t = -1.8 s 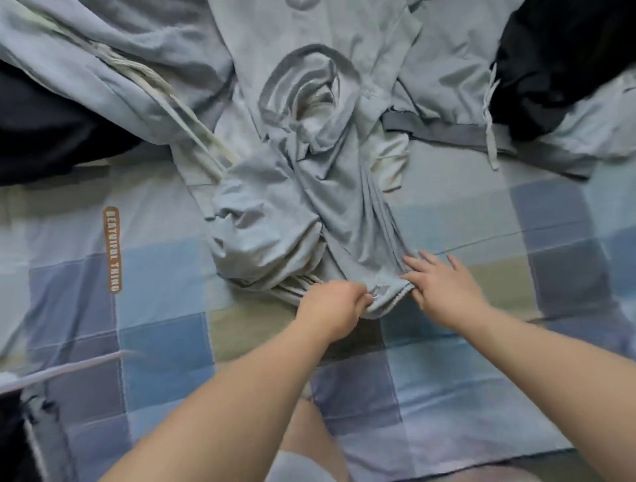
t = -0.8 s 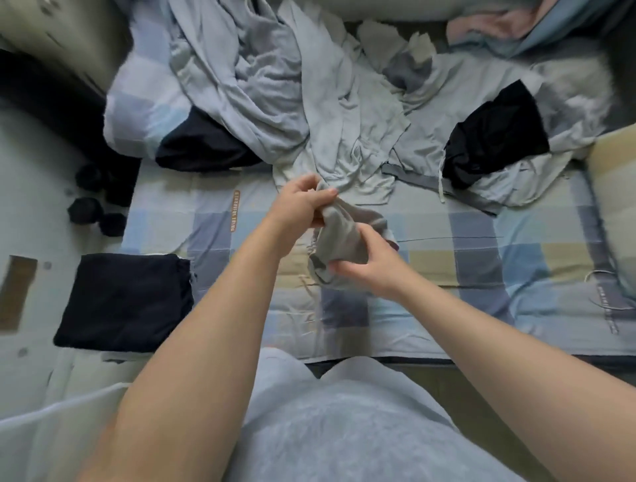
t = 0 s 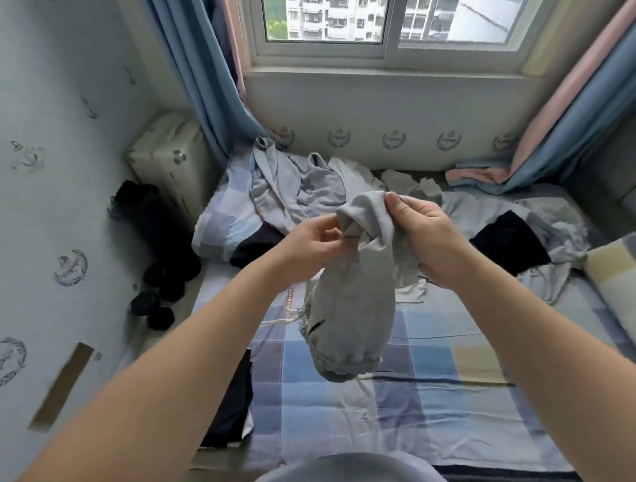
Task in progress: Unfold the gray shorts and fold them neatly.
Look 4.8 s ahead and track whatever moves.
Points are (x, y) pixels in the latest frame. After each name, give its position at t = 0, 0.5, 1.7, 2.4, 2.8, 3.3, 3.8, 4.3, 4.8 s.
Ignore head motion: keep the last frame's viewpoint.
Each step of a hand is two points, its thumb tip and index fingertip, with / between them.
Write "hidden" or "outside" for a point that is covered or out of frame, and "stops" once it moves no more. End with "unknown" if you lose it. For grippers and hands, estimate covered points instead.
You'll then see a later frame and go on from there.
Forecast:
gray drawstring shorts: (353, 288) (411, 285) (481, 248) (508, 286) (460, 234) (573, 199) (562, 181) (505, 175) (484, 197)
left hand: (361, 245)/(364, 232) (397, 196)/(382, 217) (476, 161)/(481, 175) (476, 207)/(477, 212) (470, 136)/(452, 142) (516, 29)/(523, 37) (581, 67)/(563, 36) (353, 66)/(367, 86) (330, 138)/(338, 141)
right hand: (387, 196)/(368, 211) (463, 253)/(458, 231) (517, 255)/(520, 261) (524, 209)/(505, 194) (540, 147)/(519, 159) (570, 30)/(585, 33) outside outside (631, 88)/(616, 91)

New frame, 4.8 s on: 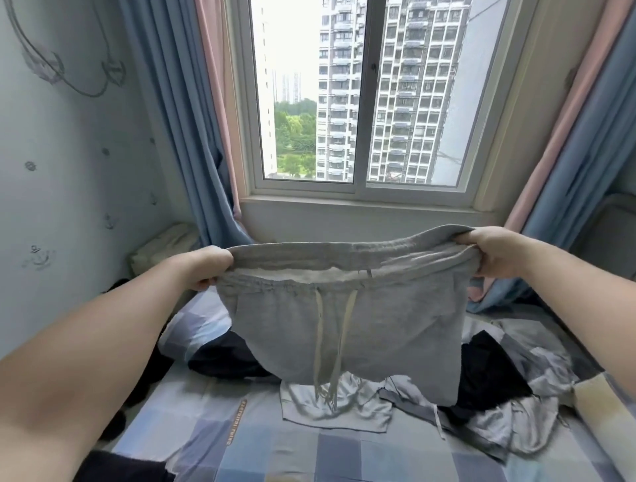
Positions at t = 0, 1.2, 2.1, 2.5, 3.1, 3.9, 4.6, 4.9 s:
gray drawstring shorts: (343, 323) (334, 318) (335, 457) outside outside outside outside outside
left hand: (220, 268)/(224, 271) (237, 255)/(248, 240) (247, 378)/(241, 384) (252, 395)/(248, 400) (262, 415)/(258, 420) (372, 446)/(371, 437) (336, 432)/(343, 428) (277, 434)/(289, 416)
right hand: (452, 244)/(441, 245) (446, 256)/(444, 239) (434, 375)/(445, 390) (391, 400)/(398, 410) (361, 425)/(365, 432) outside outside outside

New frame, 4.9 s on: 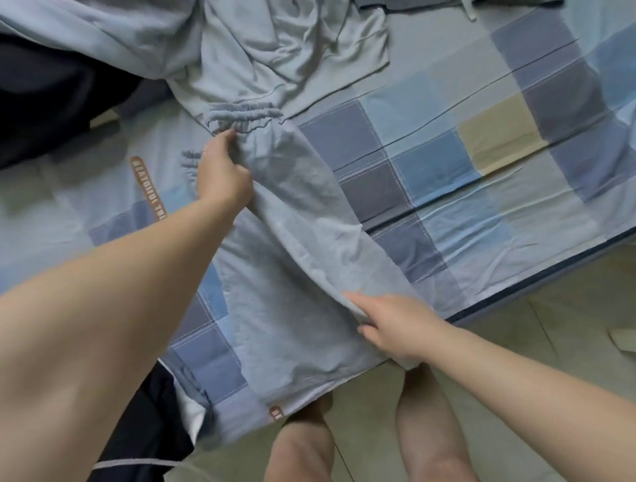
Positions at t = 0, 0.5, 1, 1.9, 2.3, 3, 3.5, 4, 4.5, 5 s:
gray drawstring shorts: (303, 253) (275, 260) (268, 261) (267, 268) (274, 272) (281, 268) (272, 266) (288, 298) (320, 410) (287, 387)
left hand: (228, 171)/(227, 130) (201, 219)/(172, 196) (224, 272)/(211, 268) (259, 397)/(253, 396) (253, 324)/(211, 310) (236, 227)/(218, 198) (270, 349)/(241, 338) (280, 384)/(279, 390) outside (216, 419)/(225, 417)
right hand: (357, 322)/(336, 292) (268, 353)/(256, 332) (262, 383)/(253, 371) (318, 370)/(299, 347) (329, 300)/(319, 266) (270, 222)/(261, 183) (335, 316)/(363, 277) (365, 350)/(371, 348) outside/(428, 481) (366, 345)/(366, 347)

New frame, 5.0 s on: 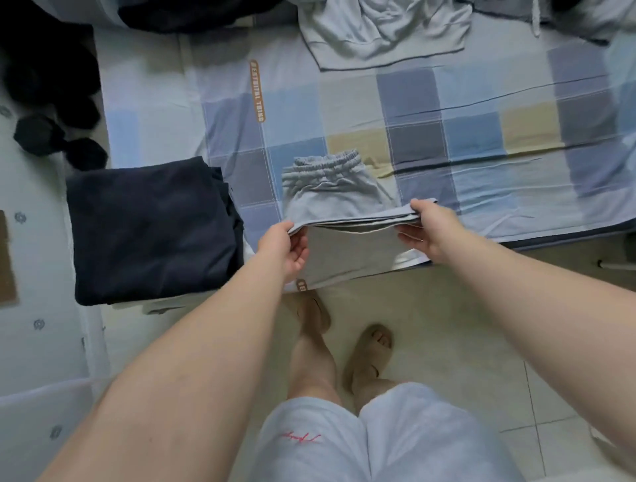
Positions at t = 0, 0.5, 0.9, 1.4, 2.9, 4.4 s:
gray drawstring shorts: (348, 219) (340, 222) (339, 227) (335, 233) (243, 242) (151, 248)
left hand: (295, 225)/(301, 226) (301, 185)/(278, 183) (306, 199)/(297, 201) (279, 188)/(273, 192) (118, 230)/(110, 197) outside
right hand: (409, 204)/(407, 208) (370, 177)/(380, 172) (363, 188)/(371, 190) (362, 167)/(370, 167) (155, 251)/(139, 198) (544, 17)/outside

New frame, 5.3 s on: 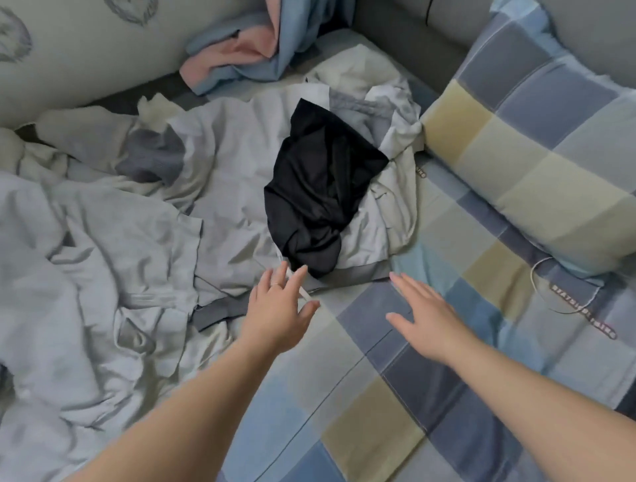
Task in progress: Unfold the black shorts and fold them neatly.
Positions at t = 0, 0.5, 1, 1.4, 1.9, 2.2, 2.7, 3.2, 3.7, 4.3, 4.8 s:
black shorts with white drawstring: (318, 187) (318, 187) (318, 177) (320, 205) (351, 319) outside hidden hidden hidden hidden hidden
left hand: (315, 296)/(303, 262) (343, 197)/(328, 178) (318, 173)/(314, 170) (319, 204)/(317, 206) (345, 337)/(338, 341) outside/(398, 477) unknown
right hand: (387, 309)/(391, 269) (350, 180)/(358, 155) (347, 157)/(352, 161) (356, 197)/(364, 204) (410, 304)/(429, 313) (567, 458)/(564, 459) unknown

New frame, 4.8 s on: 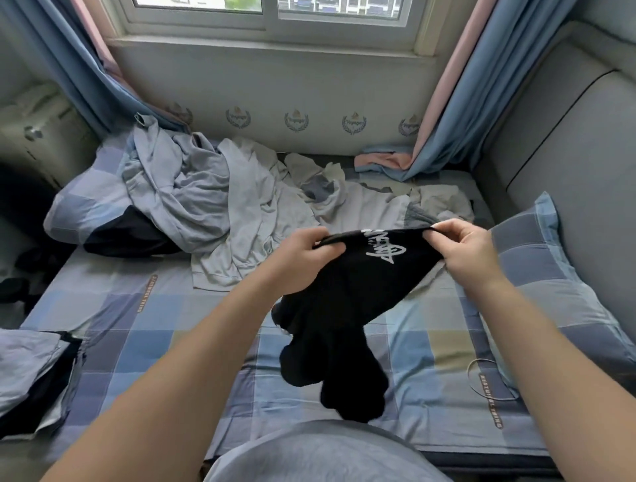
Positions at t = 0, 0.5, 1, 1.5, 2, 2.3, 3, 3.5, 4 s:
black shorts with white drawstring: (343, 308) (318, 290) (380, 310) (372, 307) (311, 315) (369, 323) (349, 327) (306, 319) (333, 299)
left hand: (343, 243)/(331, 257) (334, 189)/(336, 199) (341, 254)/(328, 231) (332, 230)/(324, 246) (306, 211)/(309, 222) (341, 258)/(327, 257) (354, 256)/(351, 251) (239, 264)/(258, 256) (248, 265)/(257, 263)
right hand: (425, 236)/(425, 235) (337, 295)/(337, 294) (394, 247)/(392, 273) (431, 248)/(429, 251) (339, 293)/(337, 294) (376, 252)/(369, 257) (379, 304)/(382, 283) (404, 252)/(387, 250) (404, 261)/(391, 267)

